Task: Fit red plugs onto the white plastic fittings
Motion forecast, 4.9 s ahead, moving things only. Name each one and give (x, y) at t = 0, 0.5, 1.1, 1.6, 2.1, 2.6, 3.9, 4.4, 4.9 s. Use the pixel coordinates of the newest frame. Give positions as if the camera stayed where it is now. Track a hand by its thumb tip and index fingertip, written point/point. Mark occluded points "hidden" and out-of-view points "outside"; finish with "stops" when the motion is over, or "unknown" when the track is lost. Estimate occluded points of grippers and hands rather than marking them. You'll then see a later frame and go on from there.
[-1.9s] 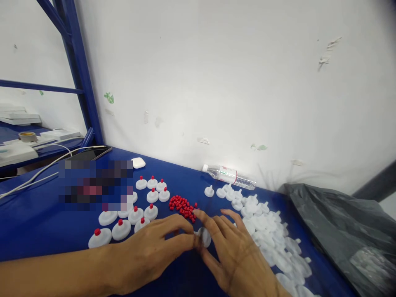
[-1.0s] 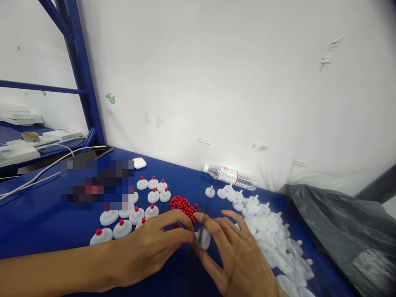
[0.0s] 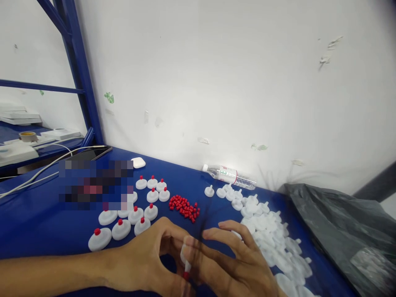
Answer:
white plastic fitting: (187, 252) (190, 246) (216, 225) (219, 217) hidden hidden hidden (221, 215) (221, 215)
white plastic fitting: (209, 191) (209, 191) (209, 191) (209, 191) (207, 189) (204, 193) (202, 227) (186, 244) (194, 236)
small red plug: (186, 275) (191, 254) hidden hidden hidden hidden hidden (225, 210) (225, 210)
small red plug: hidden hidden hidden hidden hidden hidden (193, 235) (190, 261) hidden
left hand: outside/(201, 284) (201, 282)/(200, 266) (178, 252)/(189, 258) (181, 237)/(196, 222) (183, 245)/(188, 247) (193, 250)/(194, 249) (192, 240)/(198, 224) (187, 281)/(189, 274) (176, 224)/(192, 204)
right hand: (206, 262)/(185, 257) (200, 247)/(190, 243) (214, 222)/(208, 214) (216, 218)/(211, 206) (207, 199)/(206, 188) (208, 203)/(201, 193) (213, 238)/(202, 246) (186, 261)/(189, 262) (201, 237)/(193, 240)

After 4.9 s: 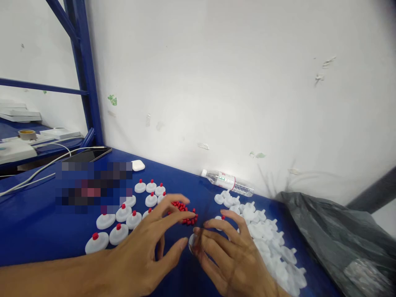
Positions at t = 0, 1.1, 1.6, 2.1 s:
white plastic fitting: (193, 243) (194, 253) stops
right hand: (199, 244)/(191, 247) (230, 213)/(216, 203) (240, 207)/(232, 209) (235, 205)/(230, 200)

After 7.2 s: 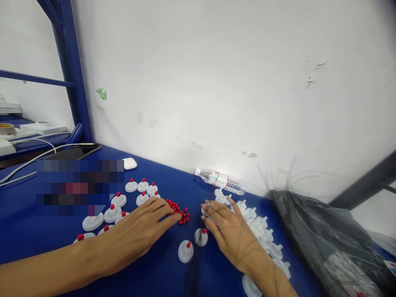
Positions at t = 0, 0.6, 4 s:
white plastic fitting: (205, 210) (160, 277) (206, 231)
left hand: (160, 222)/(179, 219) (166, 211)/(175, 216) (153, 236)/(157, 222)
right hand: (206, 218)/(198, 208) (157, 293)/(154, 288) (219, 211)/(216, 208)

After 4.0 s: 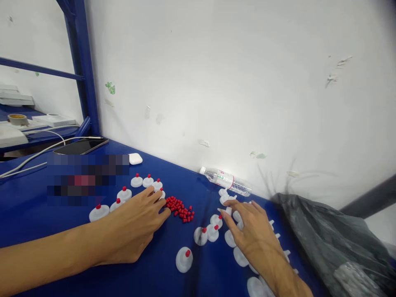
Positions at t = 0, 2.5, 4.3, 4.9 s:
white plastic fitting: hidden (185, 254) (228, 209) (228, 209)
white plastic fitting: hidden hidden (232, 226) (207, 229)
small red plug: hidden (177, 250) (232, 205) (232, 205)
left hand: (157, 231)/(160, 218) (161, 244)/(167, 266) unknown
right hand: (224, 210)/(220, 207) (191, 261)/(181, 247) (229, 220)/(229, 224) (210, 230)/(200, 231)

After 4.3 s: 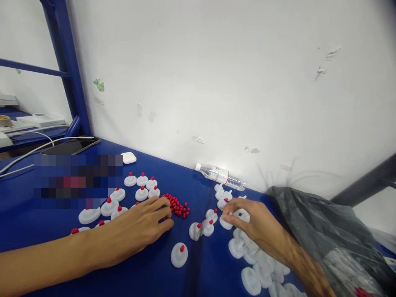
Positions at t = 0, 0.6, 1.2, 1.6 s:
white plastic fitting: (226, 220) (200, 224) (192, 237) (189, 240)
right hand: (224, 215)/(224, 218) (204, 226)/(194, 226) (200, 244)/(185, 246) (188, 252)/(175, 243)

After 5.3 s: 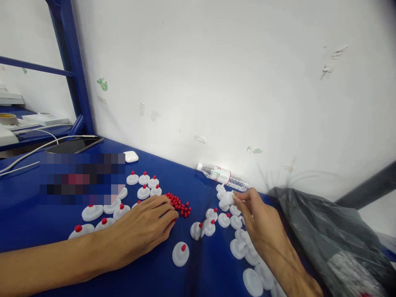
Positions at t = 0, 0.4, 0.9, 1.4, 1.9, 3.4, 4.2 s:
white plastic fitting: (228, 198) (222, 215) (210, 246) (207, 241) (203, 235) (182, 247) (179, 254)
left hand: (168, 215)/(176, 221) (169, 219)/(180, 224) (171, 223)/(182, 226) (163, 222)/(185, 218) (169, 229)/(187, 230) (159, 235)/(175, 247) (156, 242)/(171, 257)

